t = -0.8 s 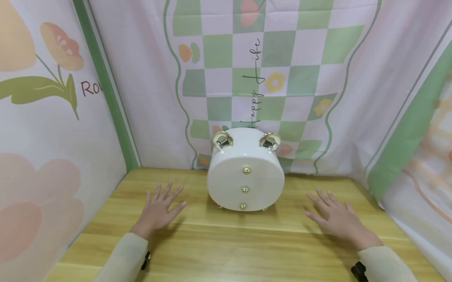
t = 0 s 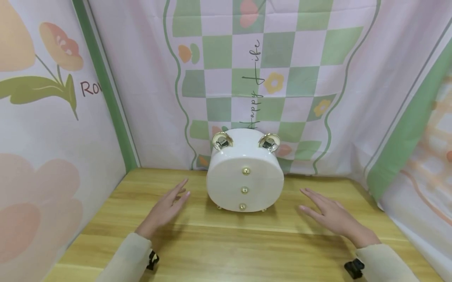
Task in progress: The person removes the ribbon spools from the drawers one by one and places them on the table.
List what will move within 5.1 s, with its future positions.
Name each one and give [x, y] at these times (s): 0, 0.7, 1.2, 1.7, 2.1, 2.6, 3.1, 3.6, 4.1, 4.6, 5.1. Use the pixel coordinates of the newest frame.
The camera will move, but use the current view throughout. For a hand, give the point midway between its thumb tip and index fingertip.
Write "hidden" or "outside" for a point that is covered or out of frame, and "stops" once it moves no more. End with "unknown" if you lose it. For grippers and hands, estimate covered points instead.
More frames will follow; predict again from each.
left hand: [197, 185] [210, 166] [218, 144] [228, 138] [228, 137] [228, 138] [231, 141] stops
right hand: [310, 197] [305, 193] [301, 192] [296, 192] [290, 189] [278, 182] [264, 175] [254, 174] [254, 174] [254, 177] [253, 184]

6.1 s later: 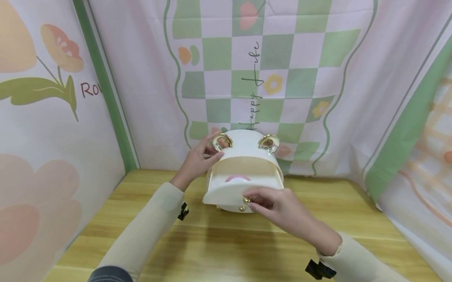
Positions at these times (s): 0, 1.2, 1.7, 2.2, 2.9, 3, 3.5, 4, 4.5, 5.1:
pink ribbon spool: [238, 180] [238, 180] [238, 180] [238, 180] [240, 185] [240, 185] [249, 182] [269, 178] [295, 177] [311, 182]
right hand: [255, 203] [264, 193] [261, 178] [253, 180] [249, 185] [249, 185] [259, 180] [278, 178] [305, 177] [323, 181]

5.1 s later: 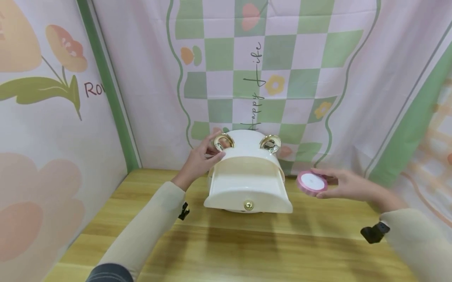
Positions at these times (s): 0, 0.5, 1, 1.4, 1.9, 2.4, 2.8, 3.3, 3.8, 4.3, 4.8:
pink ribbon spool: [312, 183] [307, 197] [302, 206] stops
right hand: [324, 182] [318, 195] [312, 205] [312, 207] [313, 207] [315, 201] [319, 191] [322, 180] [312, 179] [302, 180] [290, 187]

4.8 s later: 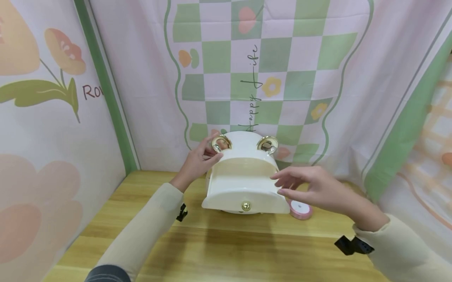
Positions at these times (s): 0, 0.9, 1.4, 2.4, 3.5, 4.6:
white arched drawer with gold knob: [245, 196] [245, 196] [245, 195] [244, 191] [243, 175] [243, 171]
right hand: [286, 187] [258, 209] [254, 209] [255, 203] [253, 182] [251, 175]

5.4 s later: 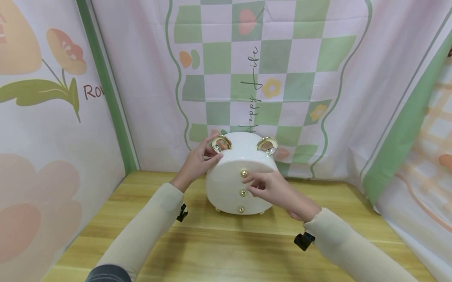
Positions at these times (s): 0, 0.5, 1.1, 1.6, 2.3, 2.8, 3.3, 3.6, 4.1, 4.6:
white rectangular drawer with gold knob: [243, 193] [243, 193] [243, 192] [243, 193] [244, 196] [244, 200] [245, 205] [245, 208] [245, 212] [246, 214]
right hand: [254, 187] [252, 194] [249, 194] [250, 195] [250, 204] [250, 212] [252, 221] [251, 227] [253, 234] [252, 239]

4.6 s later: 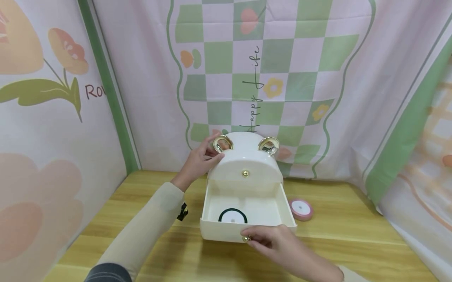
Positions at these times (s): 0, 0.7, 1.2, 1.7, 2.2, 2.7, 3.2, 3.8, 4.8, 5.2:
dark green ribbon spool: [233, 217] [233, 217] [233, 217] [233, 217] [233, 217] [233, 217] [234, 219] [235, 216] [256, 203] [275, 195]
right hand: [253, 239] [255, 242] [258, 231] [255, 209] [248, 212] [244, 216] [240, 218] [241, 218] [264, 203] [283, 195]

